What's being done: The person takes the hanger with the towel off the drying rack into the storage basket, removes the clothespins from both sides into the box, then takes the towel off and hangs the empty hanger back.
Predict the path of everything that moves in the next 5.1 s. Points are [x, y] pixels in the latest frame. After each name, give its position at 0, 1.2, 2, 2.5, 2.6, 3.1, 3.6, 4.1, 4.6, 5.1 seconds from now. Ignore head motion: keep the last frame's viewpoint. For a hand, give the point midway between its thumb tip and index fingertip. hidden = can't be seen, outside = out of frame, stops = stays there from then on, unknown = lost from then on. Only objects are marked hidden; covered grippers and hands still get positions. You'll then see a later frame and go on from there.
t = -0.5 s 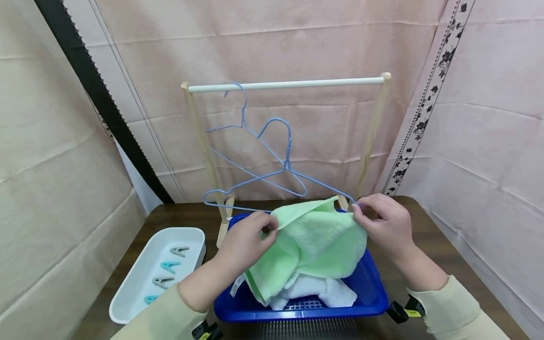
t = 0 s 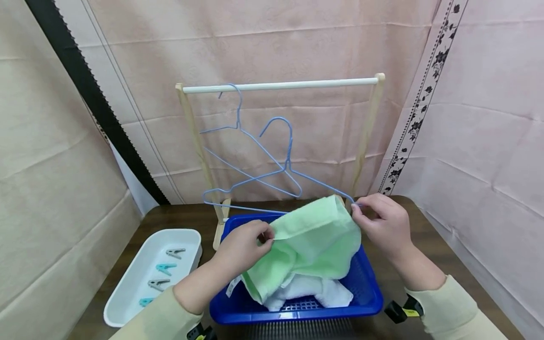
light green towel: [306, 246] [300, 266] [293, 266] stops
blue wire hanger: [285, 189] [287, 193] [288, 192] [301, 178] [303, 175] [323, 155] [344, 143] [359, 139] [350, 147] [342, 144]
left hand: [270, 241] [269, 264] [252, 245] [234, 230] [231, 228] [214, 210] [202, 199] [195, 192] [196, 178] [196, 163]
right hand: [353, 207] [355, 210] [358, 209] [372, 199] [375, 197] [396, 183] [416, 176] [428, 175] [414, 178] [402, 170]

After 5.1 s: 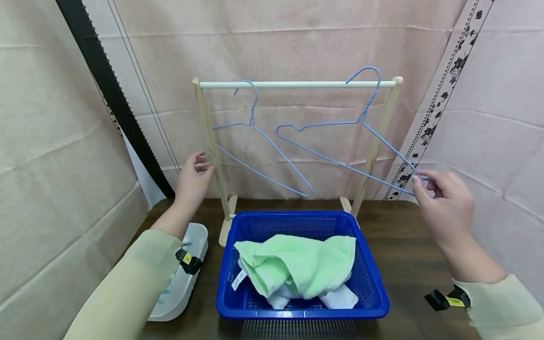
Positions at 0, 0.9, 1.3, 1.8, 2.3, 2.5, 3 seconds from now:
blue wire hanger: [355, 146] [346, 137] [344, 137] [341, 138] [336, 141] [333, 145] [331, 145]
left hand: [208, 158] [210, 145] stops
right hand: [416, 175] [399, 161] [396, 159] [393, 160] [389, 163] [386, 166] [382, 171]

